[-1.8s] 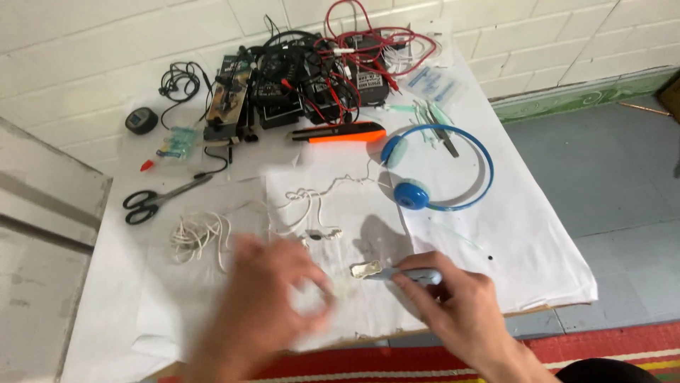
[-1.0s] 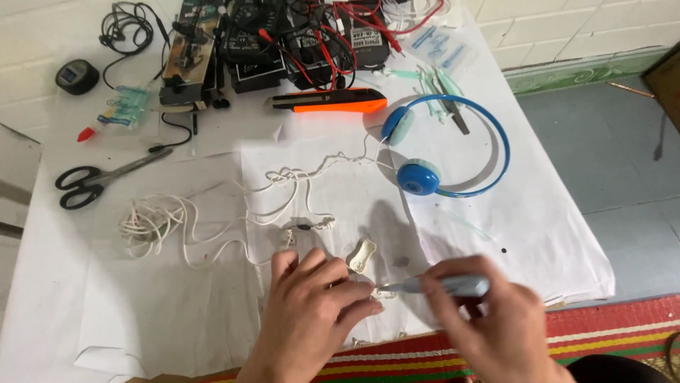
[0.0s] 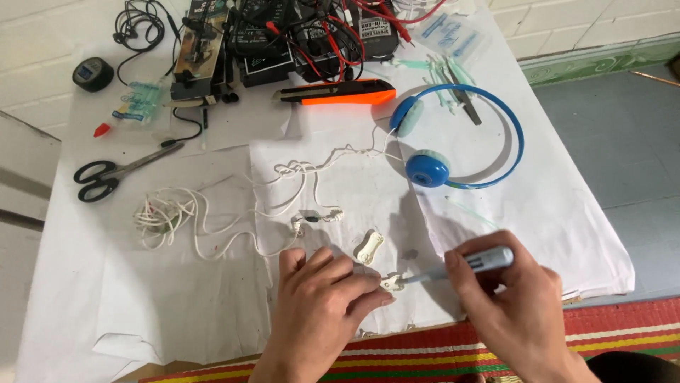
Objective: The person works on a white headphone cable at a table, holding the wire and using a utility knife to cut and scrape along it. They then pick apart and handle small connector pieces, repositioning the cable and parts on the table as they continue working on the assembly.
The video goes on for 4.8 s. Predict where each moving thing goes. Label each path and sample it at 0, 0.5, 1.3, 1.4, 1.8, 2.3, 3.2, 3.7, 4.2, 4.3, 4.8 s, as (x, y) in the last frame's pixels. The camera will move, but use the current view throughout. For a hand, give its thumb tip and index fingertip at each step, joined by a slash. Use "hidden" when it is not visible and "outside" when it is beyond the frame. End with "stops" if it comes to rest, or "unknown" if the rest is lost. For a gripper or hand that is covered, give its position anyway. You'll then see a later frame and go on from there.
light blue pen-shaped tool: (459, 267) (459, 261) (461, 258) (456, 263) (456, 274) (453, 267) (449, 276) (455, 263) (446, 268) (434, 269) (430, 271)
left hand: (392, 297)/(381, 290) (380, 303)/(374, 289) stops
right hand: (446, 271)/(456, 260) (446, 266)/(458, 256) (452, 263)/(460, 254) (448, 267)/(455, 258) (449, 273)/(459, 266) (444, 266)/(454, 257) (442, 274)/(453, 263) (440, 267)/(451, 258) (425, 277)/(436, 259) (424, 276)/(433, 261) (419, 276)/(430, 264)

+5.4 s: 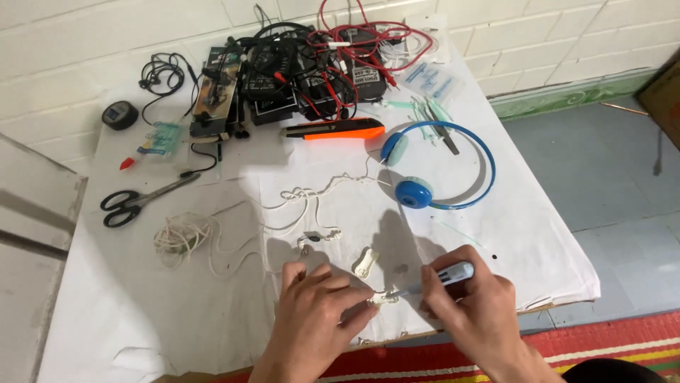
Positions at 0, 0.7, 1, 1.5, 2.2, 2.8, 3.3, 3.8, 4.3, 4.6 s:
light blue pen-shaped tool: (433, 280) (443, 268) (457, 267) (444, 273) (447, 271) (445, 276) (442, 282) (433, 281) (439, 282) (441, 287)
right hand: (427, 276)/(438, 270) (435, 269)/(444, 260) (437, 273)/(444, 264) (426, 278)/(434, 268) (426, 282)/(431, 269) (429, 276)/(439, 270) (424, 286)/(434, 276) (422, 289)/(431, 274) (431, 284)/(441, 273) (433, 285)/(442, 277)

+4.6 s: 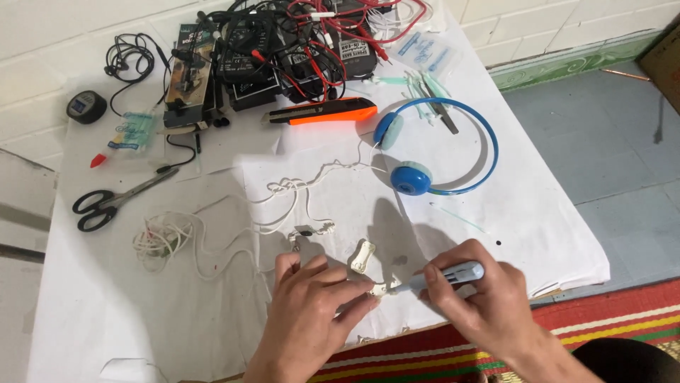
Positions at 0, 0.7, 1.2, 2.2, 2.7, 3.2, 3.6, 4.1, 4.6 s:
light blue pen-shaped tool: (438, 279) (427, 279) (416, 282) (432, 270) (533, 243) (505, 246) (479, 249) (449, 257) (434, 269)
white plastic casing half with a hole: (379, 289) (383, 288) (381, 290) (387, 283) stops
left hand: (376, 301)/(373, 290) (377, 303)/(376, 291) (378, 304)/(375, 288) (375, 300)/(375, 293) (263, 368)/(261, 332) unknown
right hand: (429, 277)/(439, 269) (421, 280)/(431, 268) (402, 290)/(416, 273) (429, 270)/(437, 262) (539, 248)/(531, 223) (639, 253)/(662, 240) (473, 251)/(477, 232) (441, 261)/(444, 251) (425, 281)/(431, 264)

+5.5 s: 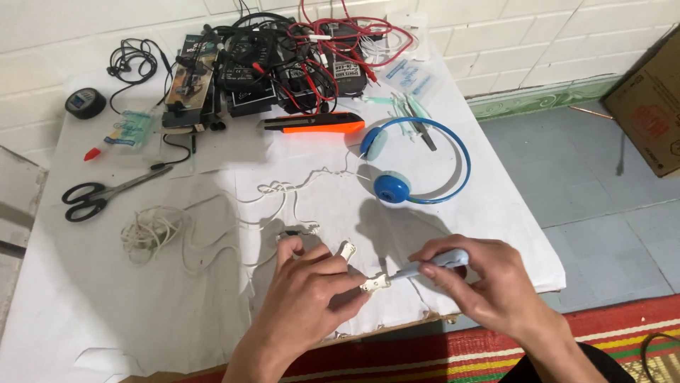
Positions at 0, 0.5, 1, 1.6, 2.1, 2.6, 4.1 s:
light blue pen-shaped tool: (429, 265) (431, 268) (414, 280) (421, 277) (427, 276) (433, 273) (410, 292)
right hand: (420, 278)/(420, 261) (423, 277)/(424, 267) (399, 287)/(406, 273) (411, 285)/(418, 274) (418, 282)/(424, 271) (422, 283)/(428, 273) (401, 295)/(408, 284)

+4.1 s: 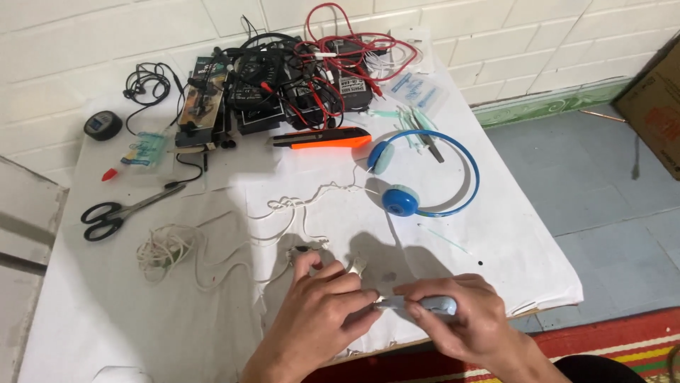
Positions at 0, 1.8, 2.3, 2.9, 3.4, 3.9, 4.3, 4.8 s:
light blue pen-shaped tool: (416, 305) (462, 265) (541, 284) (631, 307) (467, 314) (416, 315) (402, 319) (403, 308)
right hand: (408, 308)/(414, 297) (445, 267)/(448, 263) unknown

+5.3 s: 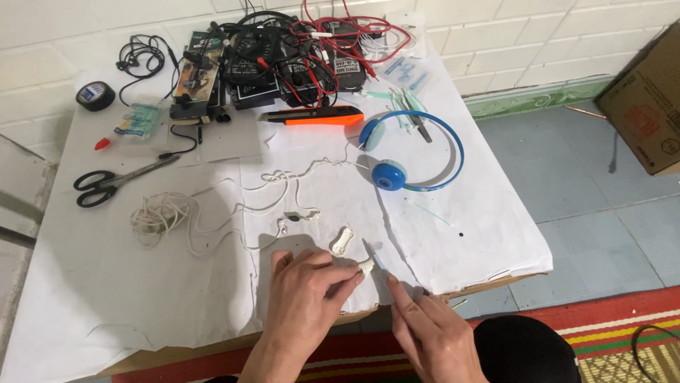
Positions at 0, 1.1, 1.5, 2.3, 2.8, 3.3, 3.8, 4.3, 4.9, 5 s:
light blue pen-shaped tool: (382, 268) (381, 265) (379, 276) (377, 277) (411, 277) (383, 219) (368, 237) (383, 236) (377, 250) (365, 269)
white plastic casing half with a hole: (365, 266) (369, 269) (377, 262) (374, 269) (384, 274) (359, 230) (359, 227) (376, 223) stops
white plastic casing half: (342, 240) (342, 240) (342, 240) (342, 240) (342, 240) (342, 240) (339, 238) (335, 235) (348, 258) (350, 263)
left hand: (360, 281)/(358, 273) (375, 316)/(354, 282) (381, 321)/(353, 277) (386, 324)/(356, 286) (369, 303)/(365, 274) (358, 249)/(353, 229) (351, 243)/(348, 234) (346, 254)/(326, 238) (346, 280)/(339, 267) (344, 276)/(332, 271)
right hand: (400, 316)/(393, 279) (395, 319)/(389, 284) (390, 321)/(387, 282) (396, 321)/(398, 282) (426, 322)/(425, 288) (400, 255)/(395, 223) (386, 272)/(381, 234) (399, 266)/(393, 239) (399, 280)/(388, 251) (391, 297)/(381, 265)

